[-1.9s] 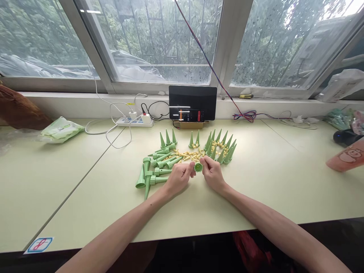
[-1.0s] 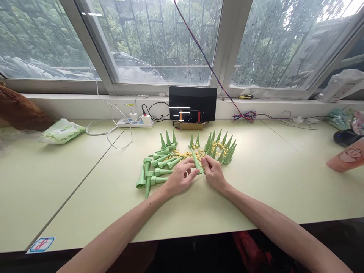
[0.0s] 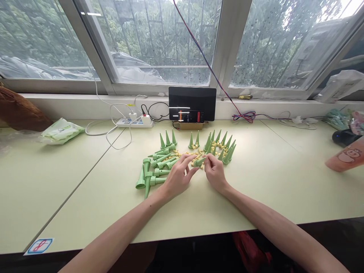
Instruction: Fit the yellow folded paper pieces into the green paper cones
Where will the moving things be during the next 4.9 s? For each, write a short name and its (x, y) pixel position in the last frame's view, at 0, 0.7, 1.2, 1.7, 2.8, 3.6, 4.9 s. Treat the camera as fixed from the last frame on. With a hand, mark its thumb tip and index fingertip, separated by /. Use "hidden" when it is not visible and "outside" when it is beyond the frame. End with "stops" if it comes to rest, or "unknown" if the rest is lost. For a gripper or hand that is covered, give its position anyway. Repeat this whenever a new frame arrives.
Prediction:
green cone: (199, 162) (197, 166) (199, 168) (200, 171) (201, 166) (198, 168) (197, 166)
left hand: (196, 167)/(198, 159) (195, 164)/(195, 180) (198, 167)/(195, 179) (200, 172)/(193, 175) (193, 169)/(204, 157) (194, 163)/(192, 182) (196, 170)/(203, 161)

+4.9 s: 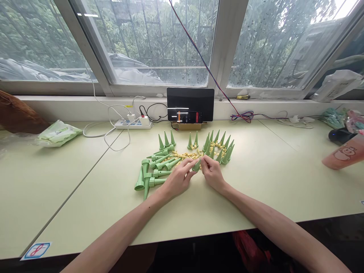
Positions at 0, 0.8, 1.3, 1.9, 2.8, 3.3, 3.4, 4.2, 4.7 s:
left hand: (195, 171)/(202, 162) (195, 162)/(195, 181) (199, 169)/(190, 179) (200, 173)/(193, 174) (190, 160)/(191, 169) (196, 167)/(191, 181) (199, 170)/(193, 177) (195, 170)/(202, 161) (193, 164)/(190, 180)

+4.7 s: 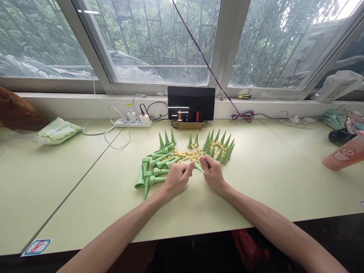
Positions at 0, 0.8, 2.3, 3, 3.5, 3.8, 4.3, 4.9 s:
left hand: (193, 163)/(190, 179) (199, 171)/(193, 171) (200, 168)/(195, 168) (197, 170)/(200, 164) (198, 165)/(192, 178) (199, 168)/(192, 175) (199, 171)/(196, 168) (193, 167)/(201, 161)

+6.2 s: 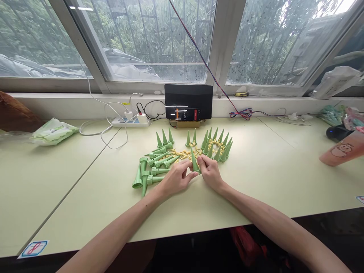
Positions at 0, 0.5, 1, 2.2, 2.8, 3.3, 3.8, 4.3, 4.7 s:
green cone: (195, 163) (195, 160) (190, 160) (191, 160) (185, 163) (186, 173) (184, 170) stops
yellow stem piece: hidden hidden (193, 162) (194, 163) (192, 167) stops
left hand: (197, 173)/(190, 175) (196, 168)/(195, 168) (193, 161)/(193, 164) (193, 161)/(196, 163) (188, 164)/(188, 157) (186, 160)/(186, 160) (176, 152)/(179, 152) (181, 149)/(181, 151) (179, 146)/(181, 148)
right hand: (198, 157)/(205, 167) (198, 155)/(204, 166) (191, 162)/(196, 166) (191, 165)/(196, 168) (198, 155)/(199, 161) (199, 156)/(199, 160) (196, 159)/(201, 167) (191, 161)/(198, 171) (192, 161)/(196, 171)

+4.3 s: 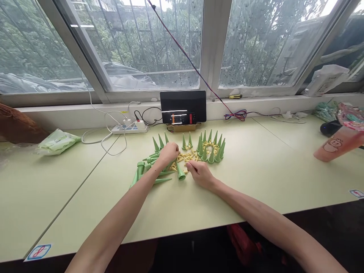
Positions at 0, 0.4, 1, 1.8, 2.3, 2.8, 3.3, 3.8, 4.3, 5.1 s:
small yellow plug piece: hidden (178, 149) (184, 163) (191, 162) (190, 164) (190, 165) (190, 165) (189, 166) (192, 164) (192, 164)
left hand: (179, 152)/(179, 155) (177, 149)/(179, 152) (185, 163)/(183, 166) (184, 167)/(182, 169) (187, 173)/(184, 171) (186, 170)/(183, 167) (187, 171)/(182, 168) (189, 173)/(187, 167) unknown
right hand: (188, 164)/(195, 173) (188, 163)/(193, 173) (187, 168)/(185, 166) (191, 163)/(192, 164) stops

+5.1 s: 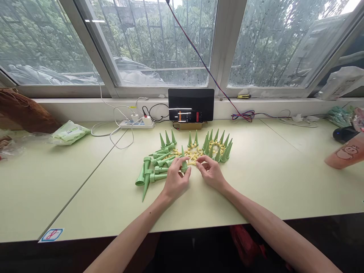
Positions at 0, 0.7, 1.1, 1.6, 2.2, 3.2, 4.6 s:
right hand: (197, 163)/(197, 164) (194, 166)/(195, 165) (194, 166)/(195, 166) (195, 163)/(199, 171) (195, 164)/(199, 171) (194, 164)/(198, 173) (194, 166)/(195, 169)

